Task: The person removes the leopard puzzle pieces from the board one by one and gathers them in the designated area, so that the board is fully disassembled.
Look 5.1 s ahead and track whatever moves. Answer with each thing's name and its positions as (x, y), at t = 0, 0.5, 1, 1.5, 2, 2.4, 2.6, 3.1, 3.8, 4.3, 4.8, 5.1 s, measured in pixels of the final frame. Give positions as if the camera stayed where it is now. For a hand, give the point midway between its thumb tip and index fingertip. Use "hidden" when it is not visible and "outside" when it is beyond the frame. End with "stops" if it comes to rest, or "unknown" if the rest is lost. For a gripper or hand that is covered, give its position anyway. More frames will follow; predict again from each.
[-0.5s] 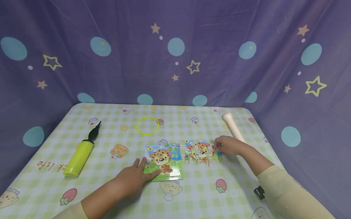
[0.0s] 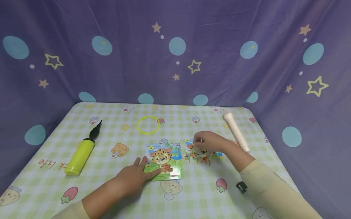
green corner puzzle piece: (175, 171) hidden hidden hidden hidden hidden hidden hidden (176, 168) (174, 167) (173, 162) (187, 159)
right hand: (190, 146) (166, 170) (166, 172) (167, 173) (167, 168) (168, 167) (168, 167) (170, 168) (167, 167) (164, 164) (168, 158) (181, 153)

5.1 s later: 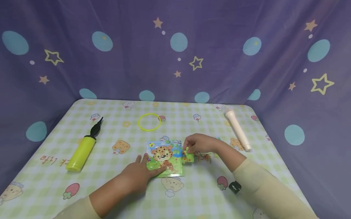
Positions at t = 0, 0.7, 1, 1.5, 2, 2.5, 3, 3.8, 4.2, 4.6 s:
green corner puzzle piece: (188, 158) (216, 162) (220, 163) (222, 164) (222, 163) (222, 163) (222, 163) (222, 163) (222, 163) hidden
leopard body puzzle piece: (167, 168) (167, 168) (167, 168) (167, 168) (167, 168) (167, 168) (165, 168) (166, 164) (194, 150) (200, 160)
left hand: (149, 178) (149, 177) (149, 177) (149, 177) (149, 175) (149, 169) (148, 172) stops
right hand: (182, 151) (211, 155) (215, 157) (216, 155) (191, 149) (161, 163) (164, 166) (165, 161) (188, 151) (200, 162)

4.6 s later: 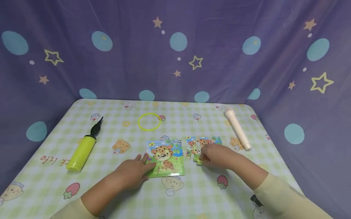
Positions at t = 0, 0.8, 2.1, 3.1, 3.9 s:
green grass puzzle piece: (156, 167) (156, 167) (183, 152) (194, 163) (193, 163)
left hand: (148, 171) (148, 167) (144, 168) (143, 169) (143, 166)
right hand: (200, 162) (170, 157) (182, 154) (193, 165) (194, 157)

